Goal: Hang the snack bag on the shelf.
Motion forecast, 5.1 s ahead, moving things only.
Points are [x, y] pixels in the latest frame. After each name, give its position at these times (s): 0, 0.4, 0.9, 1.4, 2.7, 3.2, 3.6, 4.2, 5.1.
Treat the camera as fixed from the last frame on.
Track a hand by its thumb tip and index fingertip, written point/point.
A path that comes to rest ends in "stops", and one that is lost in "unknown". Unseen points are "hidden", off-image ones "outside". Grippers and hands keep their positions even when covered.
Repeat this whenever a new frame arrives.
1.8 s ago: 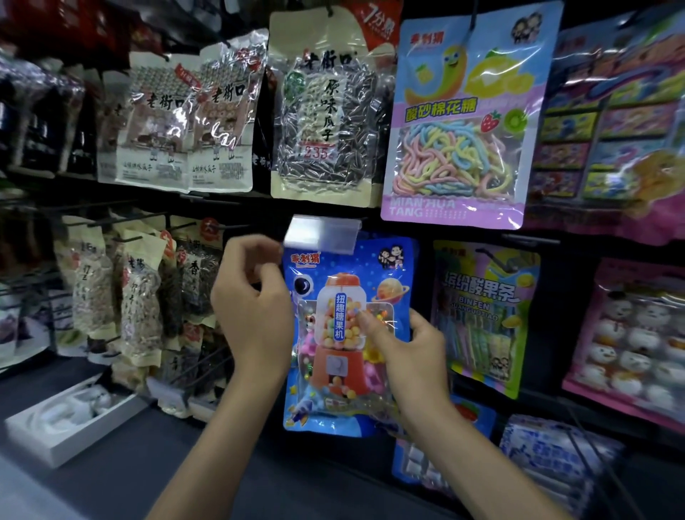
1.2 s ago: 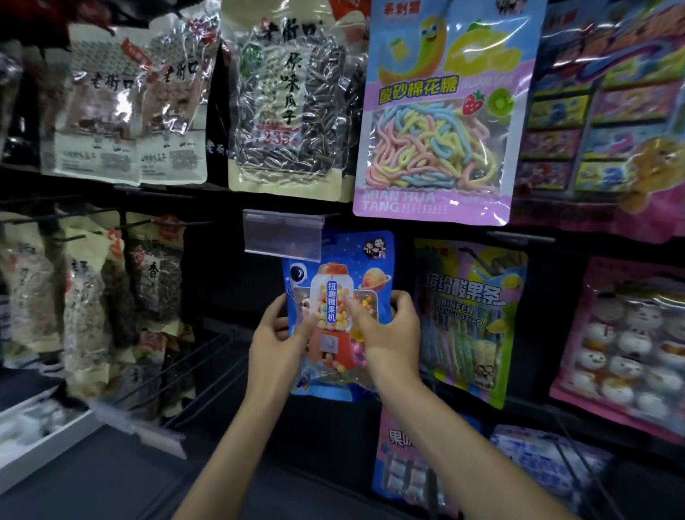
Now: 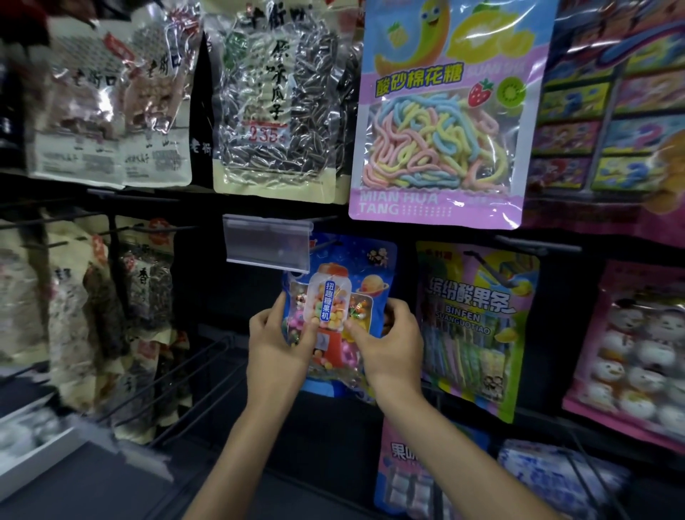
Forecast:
blue candy-machine snack bag: [337, 316] [338, 317] [414, 508] stops
clear plastic price tag holder: [268, 242] [268, 242] [268, 242] [268, 242] [268, 242] [268, 242] [268, 242] [268, 242] [256, 220]
left hand: [314, 322]/[282, 292] [325, 359]/[290, 313] outside/[481, 452] outside outside outside outside outside [193, 247]/[191, 204]
right hand: [345, 316]/[372, 303] [356, 345]/[388, 320] outside/[558, 396] unknown

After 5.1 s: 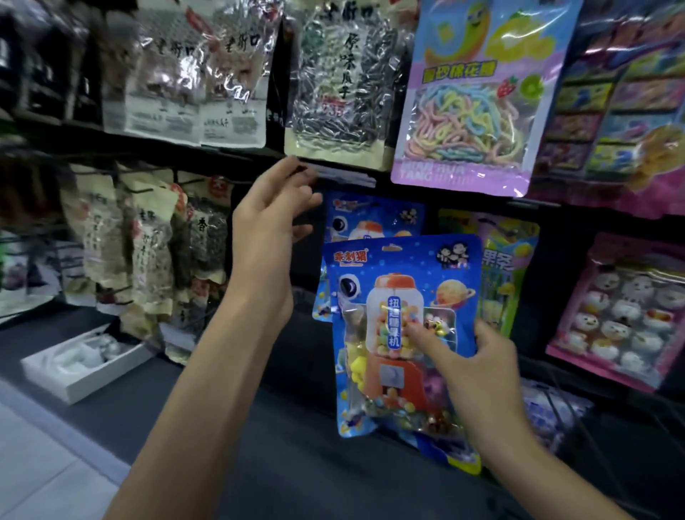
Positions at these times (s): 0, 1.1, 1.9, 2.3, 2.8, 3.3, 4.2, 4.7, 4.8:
blue candy-machine snack bag: [401, 348] [343, 304] [354, 285] [354, 281] [363, 275] [364, 272] [361, 272] [341, 290] [341, 290]
clear plastic price tag holder: [337, 175] [341, 171] [340, 193] stops
left hand: [301, 189]/[297, 161] [295, 186]/[285, 131] [302, 260]/[304, 250] [331, 272]/[308, 262] [345, 270]/[321, 253] [368, 276]/[337, 249] [379, 293]/[335, 242] [399, 318]/[358, 268] [417, 334]/[381, 280]
right hand: [414, 327]/[424, 325] [353, 266]/[365, 268] [350, 266]/[370, 258] [355, 276]/[373, 261] [376, 260]/[397, 261] [381, 262]/[397, 262] [378, 282]/[397, 263] [416, 311]/[442, 274] [437, 331]/[456, 289]

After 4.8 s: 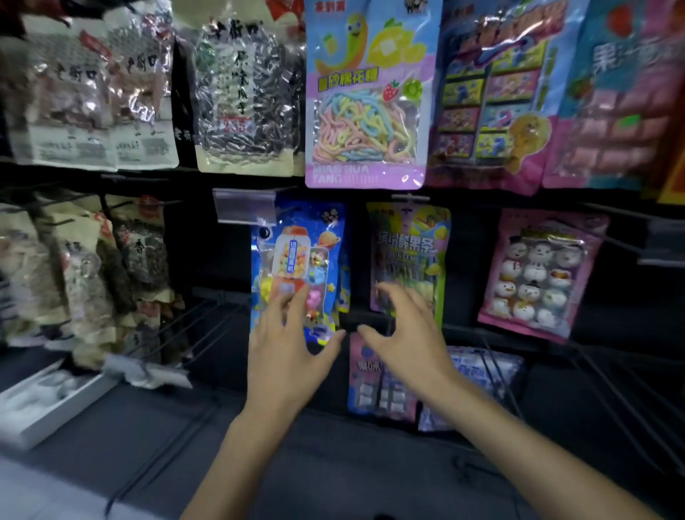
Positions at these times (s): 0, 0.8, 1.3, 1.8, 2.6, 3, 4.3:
left hand: [341, 330]/[306, 284] outside outside outside outside outside outside
right hand: [360, 324]/[376, 282] outside outside outside outside outside outside

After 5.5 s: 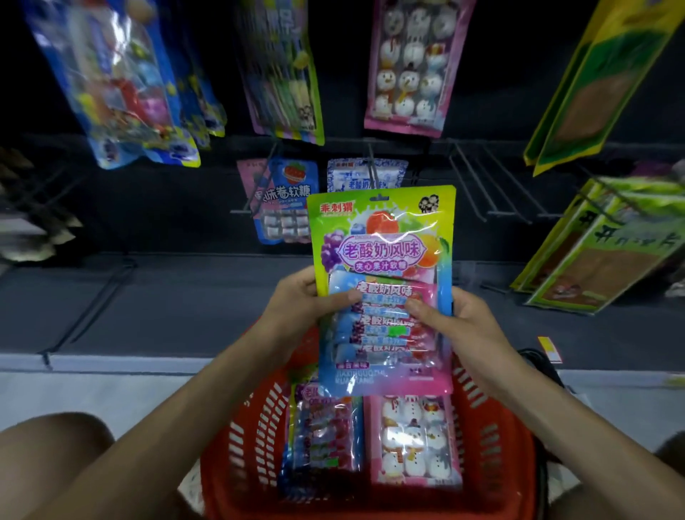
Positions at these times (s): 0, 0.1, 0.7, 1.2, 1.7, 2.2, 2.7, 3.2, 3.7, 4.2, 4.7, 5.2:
green, blue and pink yogurt candy bag: [383, 292] [378, 282] [325, 188] [300, 138] [281, 113] [311, 125] [312, 124] [281, 100] [249, 80] [264, 95] [246, 79] [237, 83]
left hand: [358, 299]/[354, 281] [351, 289]/[346, 268] [243, 160]/[237, 143] [248, 151]/[251, 142] [226, 155]/[228, 142] [228, 158]/[234, 155] [232, 172]/[242, 174] [220, 150]/[228, 146] [188, 64]/[174, 45] [217, 105]/[215, 95] [208, 84]/[218, 100] [197, 80]/[201, 103]
right hand: [411, 303]/[412, 307] [404, 296]/[407, 294] [354, 201]/[359, 190] [330, 134]/[338, 136] [315, 113]/[324, 123] [339, 114]/[345, 118] [335, 107]/[350, 115] [305, 86]/[315, 90] [276, 81]/[287, 73] [301, 91]/[303, 83] [292, 88]/[296, 75] [287, 92]/[291, 81]

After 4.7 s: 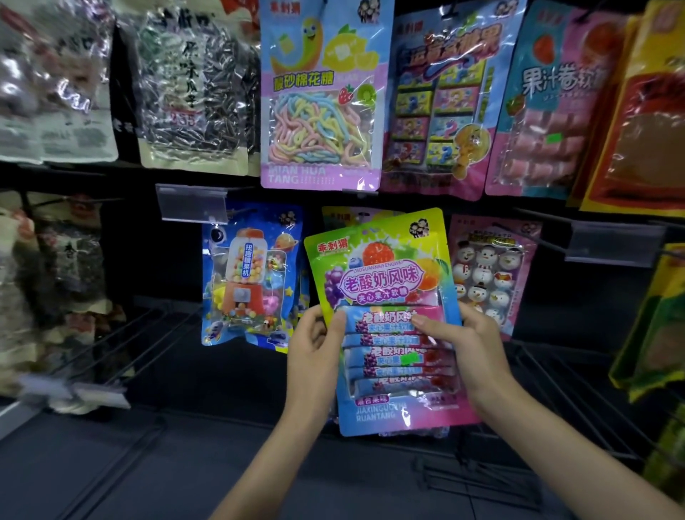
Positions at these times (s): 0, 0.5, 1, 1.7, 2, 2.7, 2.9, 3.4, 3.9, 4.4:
green, blue and pink yogurt candy bag: [391, 322] [384, 325] [374, 317] [369, 326] [370, 315] [364, 278] [363, 273] stops
left hand: [344, 311]/[346, 321] [339, 310]/[335, 325] [328, 300]/[329, 307] [317, 294]/[314, 294] [321, 290]/[310, 281] [348, 289]/[326, 269] [349, 287]/[323, 265] [354, 299]/[340, 272] [350, 300]/[337, 279] [378, 326]/[370, 295]
right hand: [414, 321]/[416, 309] [411, 325]/[413, 314] [403, 316]/[402, 307] [392, 321]/[393, 315] [390, 305]/[395, 305] [377, 275]/[386, 277] [375, 273]/[386, 274] [383, 268]/[400, 267] [383, 277]/[399, 273] [396, 316]/[412, 297]

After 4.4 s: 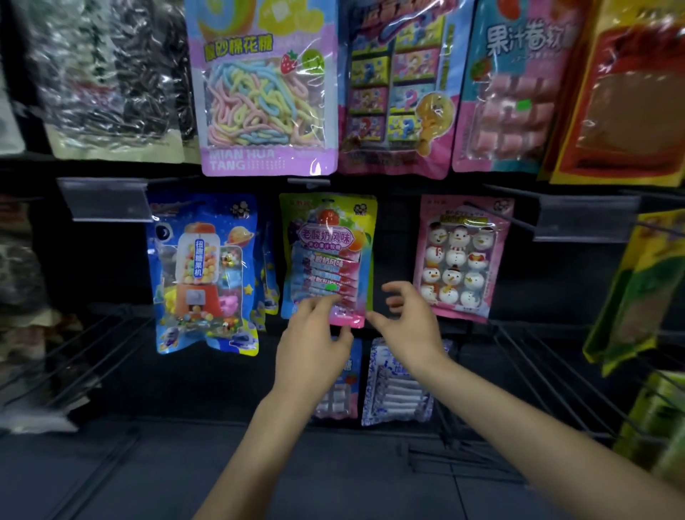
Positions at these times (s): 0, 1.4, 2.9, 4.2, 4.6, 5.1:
green, blue and pink yogurt candy bag: [326, 259] [329, 261] [330, 261] [356, 290] [356, 290] hidden
left hand: [346, 321]/[337, 288] [313, 274]/[288, 262] [313, 282]/[283, 265] outside/[376, 499] outside outside
right hand: [365, 308]/[382, 287] [365, 260]/[371, 261] [363, 252]/[374, 249] outside/[434, 510] outside outside

